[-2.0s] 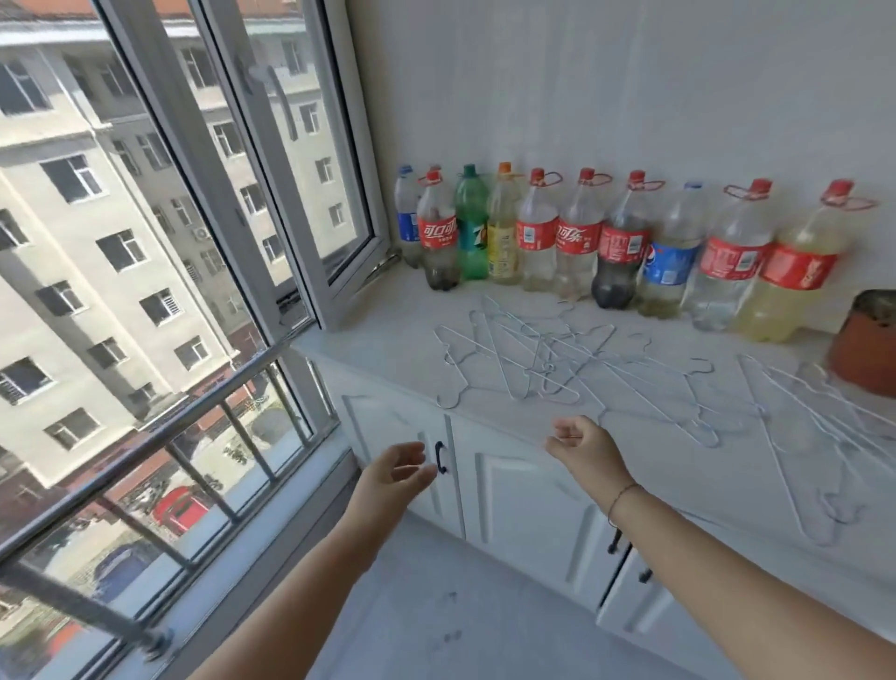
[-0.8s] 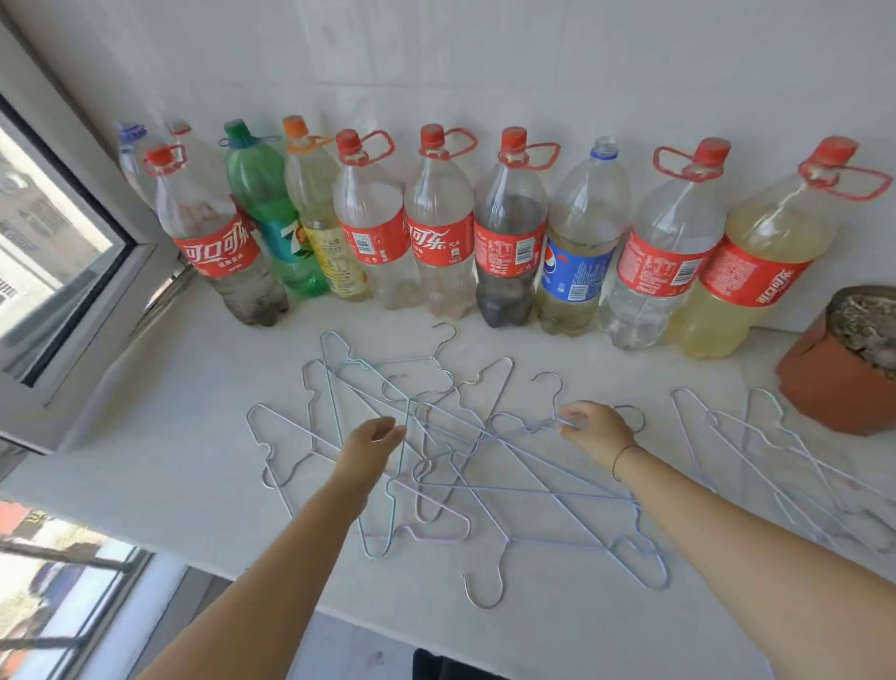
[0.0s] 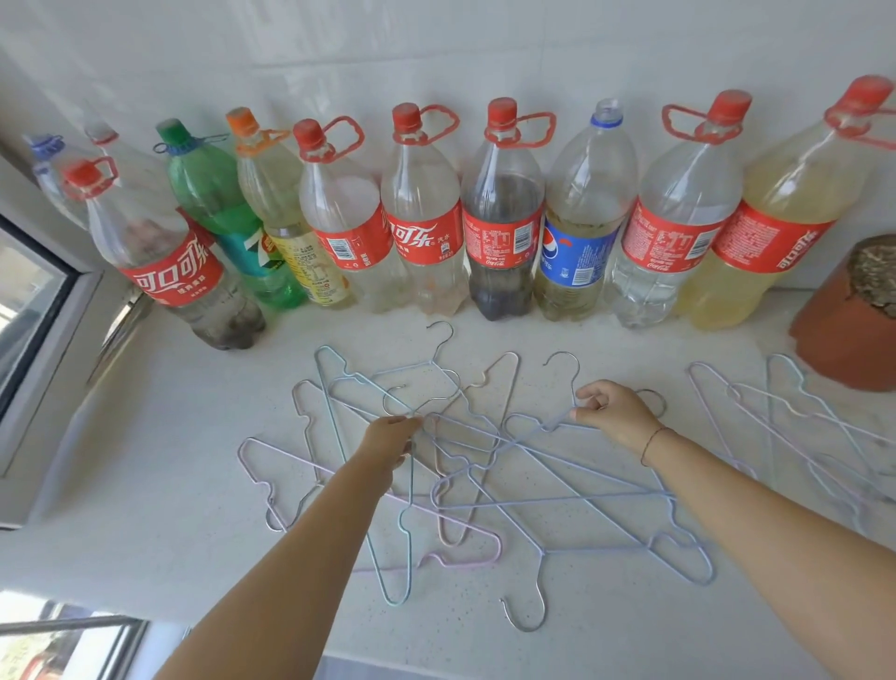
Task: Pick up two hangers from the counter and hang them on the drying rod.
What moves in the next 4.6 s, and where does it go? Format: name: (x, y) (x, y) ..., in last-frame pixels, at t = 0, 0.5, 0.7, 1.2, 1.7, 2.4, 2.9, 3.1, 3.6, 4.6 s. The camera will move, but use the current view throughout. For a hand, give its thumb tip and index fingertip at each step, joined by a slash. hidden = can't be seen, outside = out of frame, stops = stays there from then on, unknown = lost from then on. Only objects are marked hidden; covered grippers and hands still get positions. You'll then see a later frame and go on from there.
light teal wire hanger: (378, 460) (360, 468) (360, 488) outside hidden hidden hidden hidden hidden hidden
light blue wire hanger: (563, 465) (587, 466) (592, 473) (645, 599) outside hidden hidden hidden hidden hidden
left hand: (424, 419)/(416, 426) (377, 421)/(375, 419) (345, 441)/(343, 441) outside unknown
right hand: (569, 412)/(575, 400) (585, 420)/(585, 416) (599, 440)/(591, 429) (570, 517)/(563, 518) unknown

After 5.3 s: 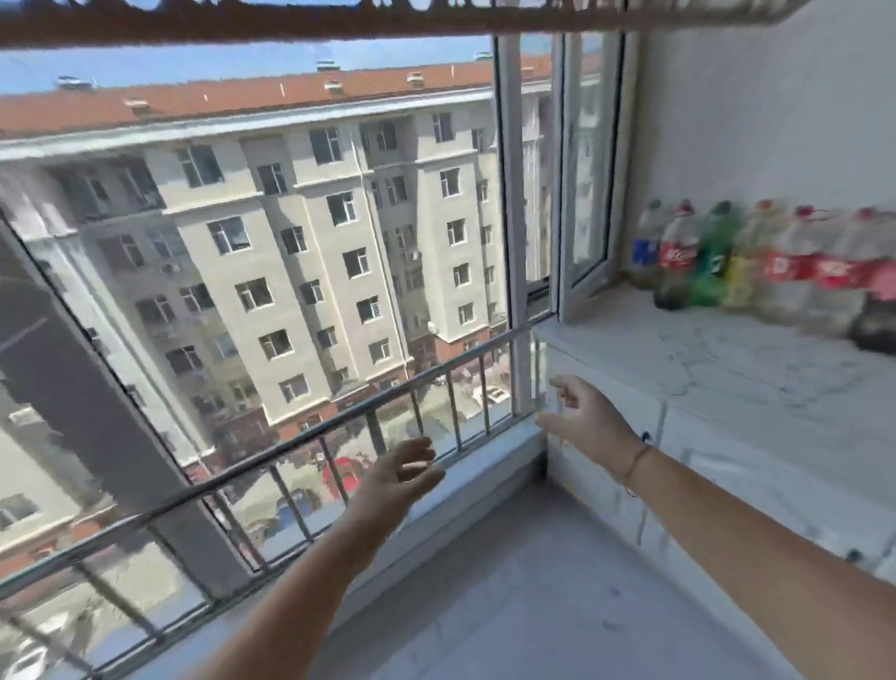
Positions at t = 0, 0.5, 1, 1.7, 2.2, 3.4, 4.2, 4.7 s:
pink wire hanger: hidden (715, 372) (715, 372) (715, 372) (716, 370) (710, 373) (687, 379) (533, 417)
blue wire hanger: hidden (875, 418) (875, 418) (875, 418) (875, 418) (889, 400) (869, 339) (753, 316)
left hand: (442, 469)/(437, 443) (709, 416)/(698, 403) (761, 406)/(748, 402) (733, 382)/(723, 387) (733, 382)/(734, 383) (736, 340)/(743, 335) (745, 312)/(751, 300) (633, 290)/(635, 283)
right hand: (532, 413)/(547, 376) (837, 423)/(842, 401) outside (788, 388)/(792, 393) (783, 393)/(782, 392) (872, 414)/(879, 407) (843, 313)/(839, 301) (729, 269)/(700, 268)

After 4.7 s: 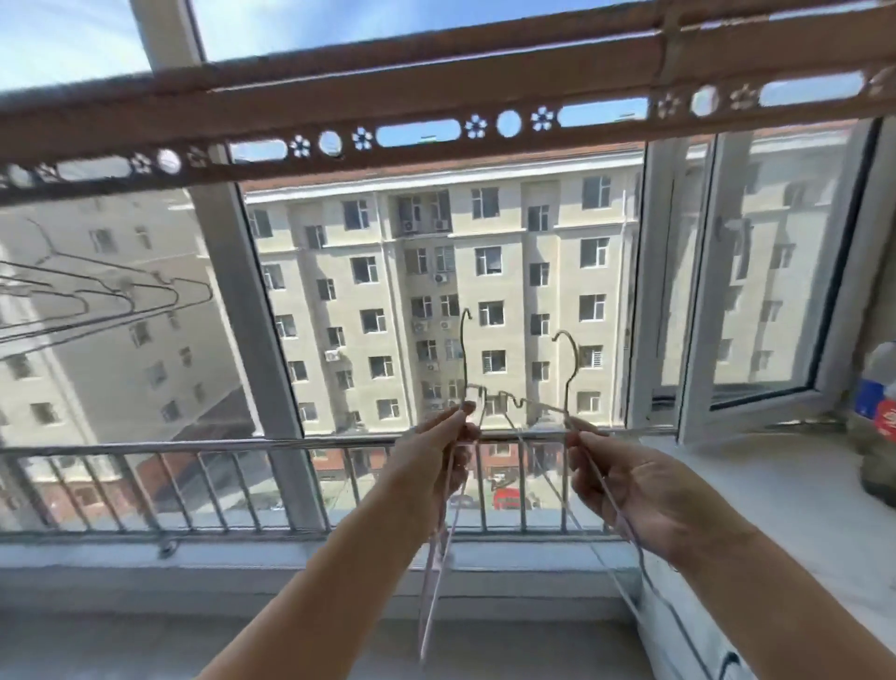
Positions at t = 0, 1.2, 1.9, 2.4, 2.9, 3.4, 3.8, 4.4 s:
pink wire hanger: (451, 512) (132, 318) (137, 320) (156, 303) stops
blue wire hanger: (602, 519) (264, 303) (276, 319) (270, 295) stops
left hand: (468, 420)/(480, 414) (108, 246)/(118, 242) (116, 262)/(133, 269) (164, 414)/(178, 414) (368, 518)/(379, 498) (646, 620)/(653, 603) outside/(868, 673) outside
right hand: (578, 443)/(558, 428) (189, 231)/(171, 226) (203, 255)/(194, 247) (266, 363)/(281, 348) (444, 486)/(472, 458) outside outside outside

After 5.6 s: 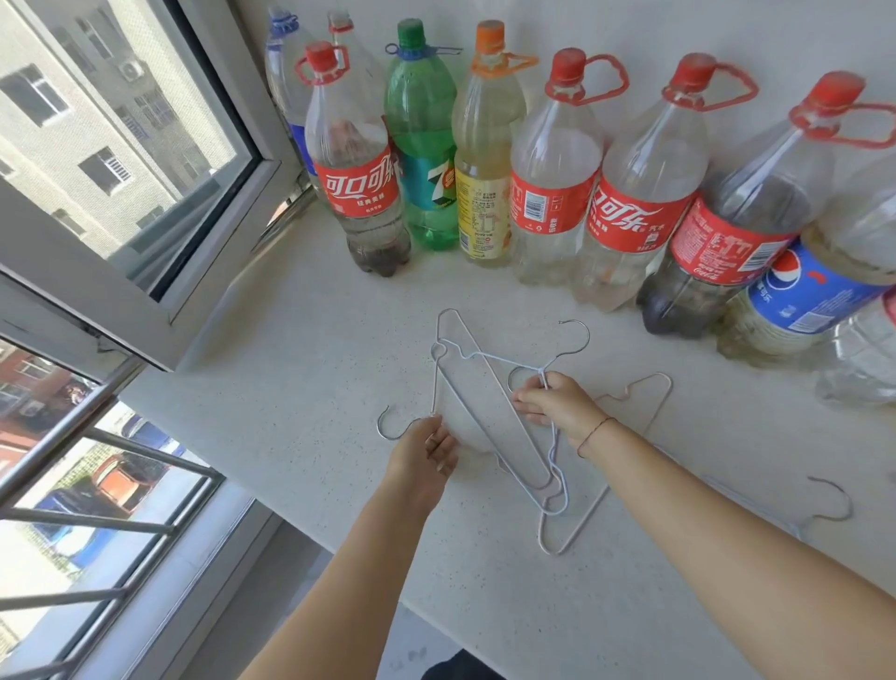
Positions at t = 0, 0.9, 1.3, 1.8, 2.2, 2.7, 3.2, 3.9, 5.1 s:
small pale pink hanger: (476, 414) (446, 463) (468, 611) hidden hidden hidden hidden hidden hidden
small pale blue hanger: (511, 407) (571, 432) (557, 583) hidden hidden hidden hidden hidden hidden
left hand: (443, 419)/(447, 420) (452, 427)/(457, 417) (439, 581)/(442, 553) unknown
right hand: (517, 394)/(527, 386) (541, 389)/(521, 406) (559, 526)/(520, 527) unknown

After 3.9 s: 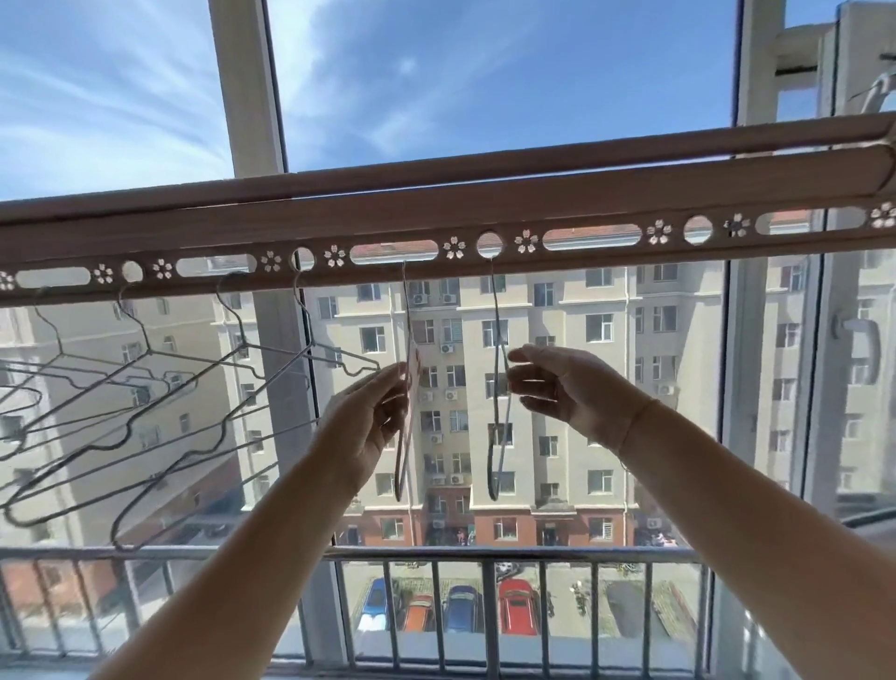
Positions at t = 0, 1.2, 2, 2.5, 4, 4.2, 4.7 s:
left hand: (401, 372)/(412, 374) outside outside outside outside outside outside
right hand: (521, 349)/(505, 357) outside unknown

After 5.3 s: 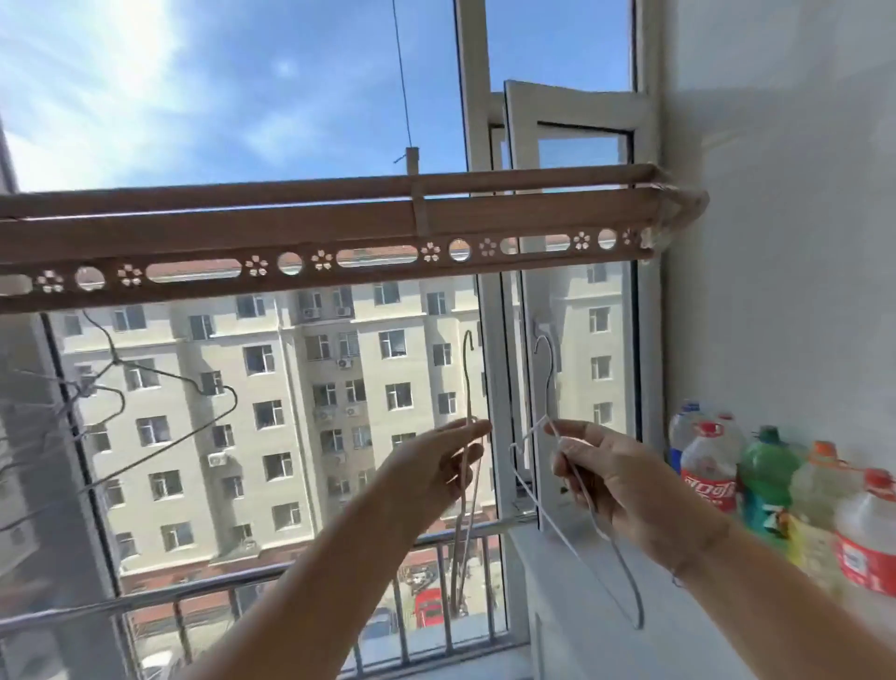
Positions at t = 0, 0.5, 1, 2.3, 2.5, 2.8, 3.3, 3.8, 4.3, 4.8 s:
small pinkish white hanger: (465, 498) (249, 416) (231, 409) (216, 413) hidden hidden hidden hidden hidden hidden
small blue hanger: (571, 505) (360, 401) (332, 394) (315, 383) hidden hidden hidden hidden hidden hidden
left hand: (482, 434)/(493, 428) (260, 341)/(277, 343) (231, 349)/(247, 349) (420, 583)/(430, 561) (521, 642)/(531, 614) outside outside unknown
right hand: (559, 443)/(541, 429) (330, 340)/(316, 328) (299, 348)/(287, 335) (489, 544)/(504, 518) (606, 626)/(634, 599) outside unknown

